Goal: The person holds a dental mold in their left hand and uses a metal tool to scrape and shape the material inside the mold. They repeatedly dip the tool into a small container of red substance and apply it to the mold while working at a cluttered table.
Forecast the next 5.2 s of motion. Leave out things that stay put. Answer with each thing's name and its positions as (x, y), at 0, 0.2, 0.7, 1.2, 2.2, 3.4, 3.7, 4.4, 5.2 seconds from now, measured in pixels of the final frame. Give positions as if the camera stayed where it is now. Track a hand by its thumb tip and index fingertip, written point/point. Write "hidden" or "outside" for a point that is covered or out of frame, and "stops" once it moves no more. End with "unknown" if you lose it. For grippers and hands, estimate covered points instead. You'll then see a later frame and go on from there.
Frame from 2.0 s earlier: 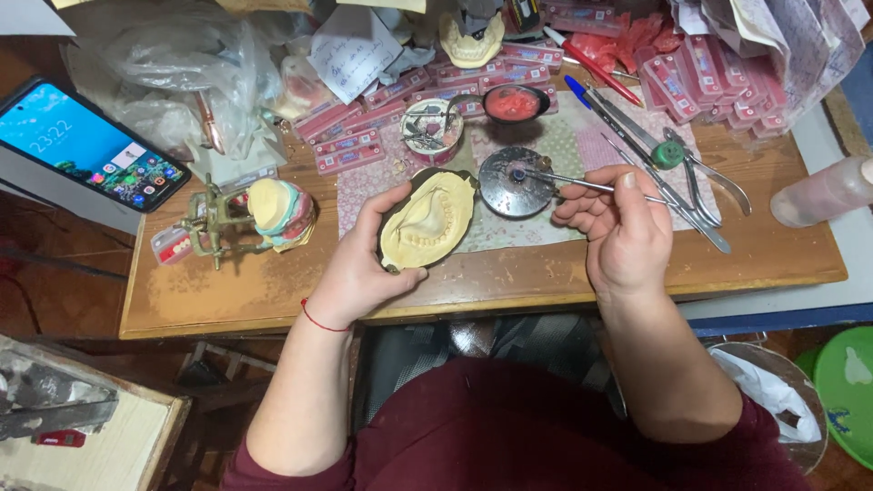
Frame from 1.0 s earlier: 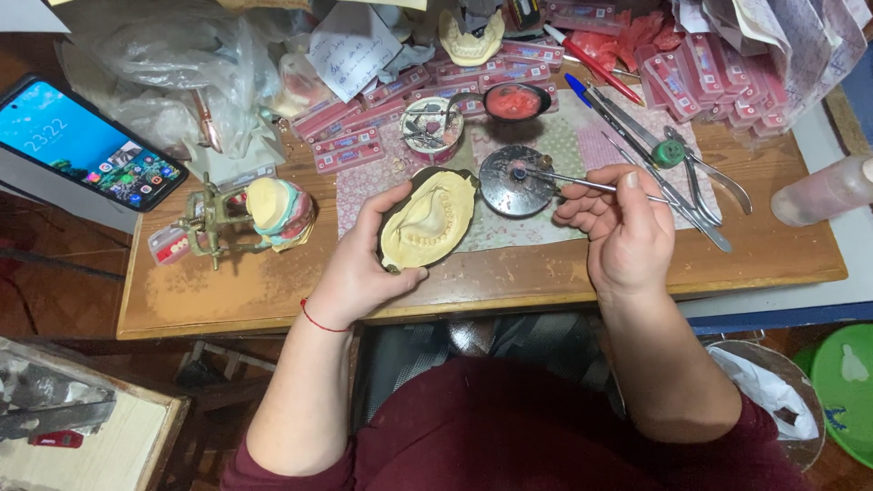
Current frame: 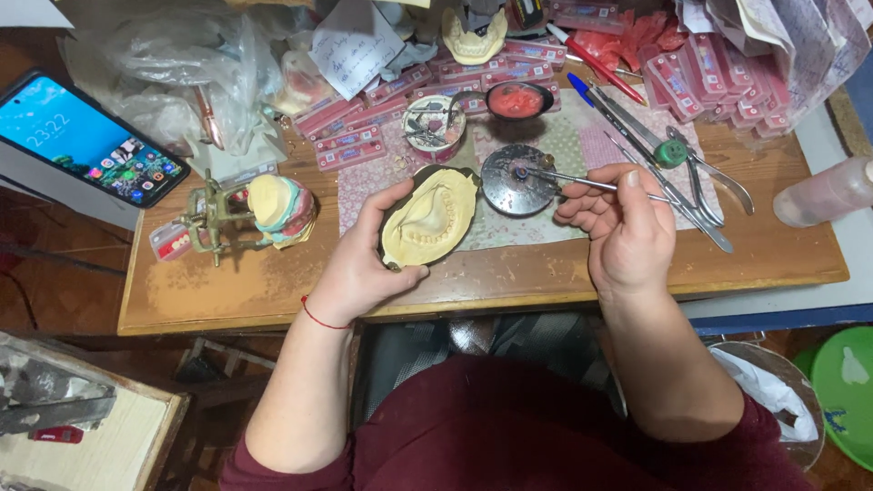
thin metal wax carving tool: (600, 185) (601, 185) (601, 185) (600, 187) (601, 186) (515, 261) (512, 262) (477, 256) (486, 231)
right hand: (634, 174)/(600, 176) (634, 173)/(600, 176) (636, 173)/(602, 176) (634, 174)/(599, 177) (635, 173)/(600, 177) (517, 253)/(504, 253) (514, 256)/(501, 255) (455, 249)/(468, 254) (460, 225)/(457, 233)

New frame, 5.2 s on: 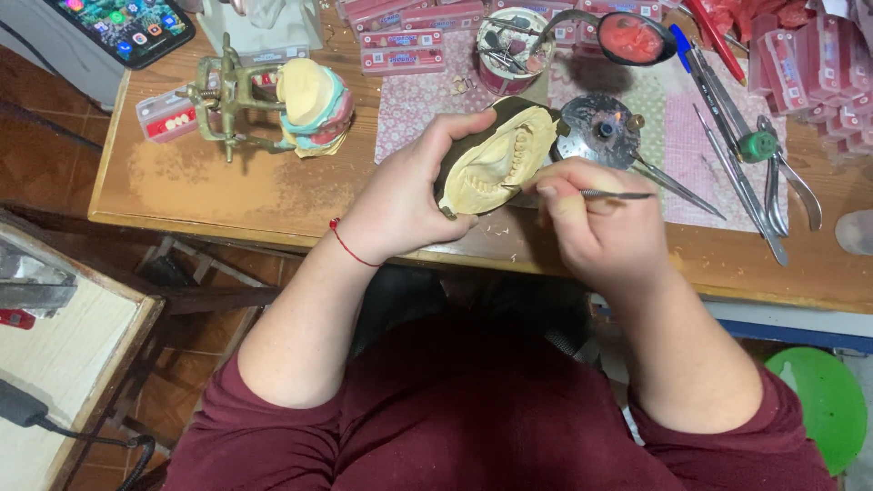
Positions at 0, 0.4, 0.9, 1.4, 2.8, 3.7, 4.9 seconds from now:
thin metal wax carving tool: (576, 192) (563, 208) (567, 181) (582, 192) (612, 217) (693, 168) (684, 165)
right hand: (547, 179)/(536, 187) (542, 202)/(528, 197) (542, 176)/(539, 182) (554, 169)/(558, 196) (608, 213)/(571, 211) (738, 162)/(688, 152) (733, 164)/(687, 154)

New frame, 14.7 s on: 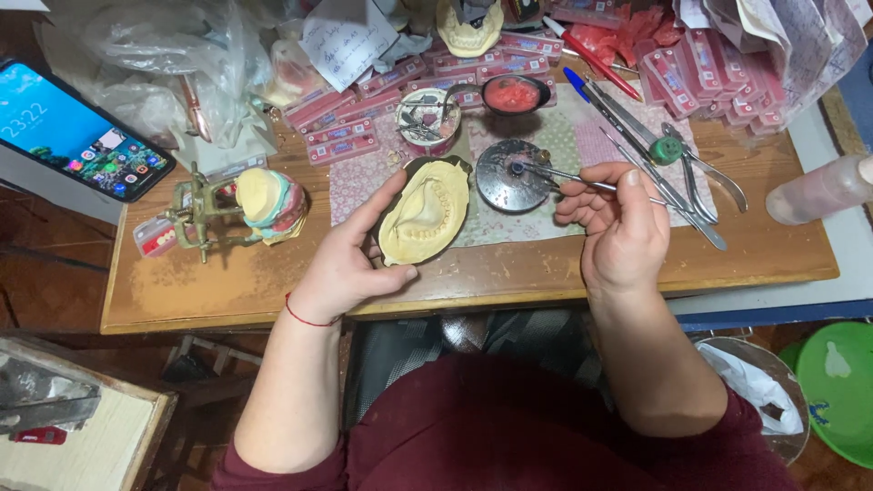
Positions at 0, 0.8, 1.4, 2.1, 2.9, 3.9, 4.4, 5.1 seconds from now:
thin metal wax carving tool: (596, 184) (587, 187) (512, 260) (492, 275) (462, 228) (469, 220) (480, 205) (522, 253)
right hand: (637, 171)/(594, 175) (648, 180)/(594, 186) (519, 250)/(499, 252) (485, 263)/(479, 266) (430, 213)/(438, 228) (449, 223)/(451, 224) (455, 197)/(480, 223) (513, 244)/(493, 244)

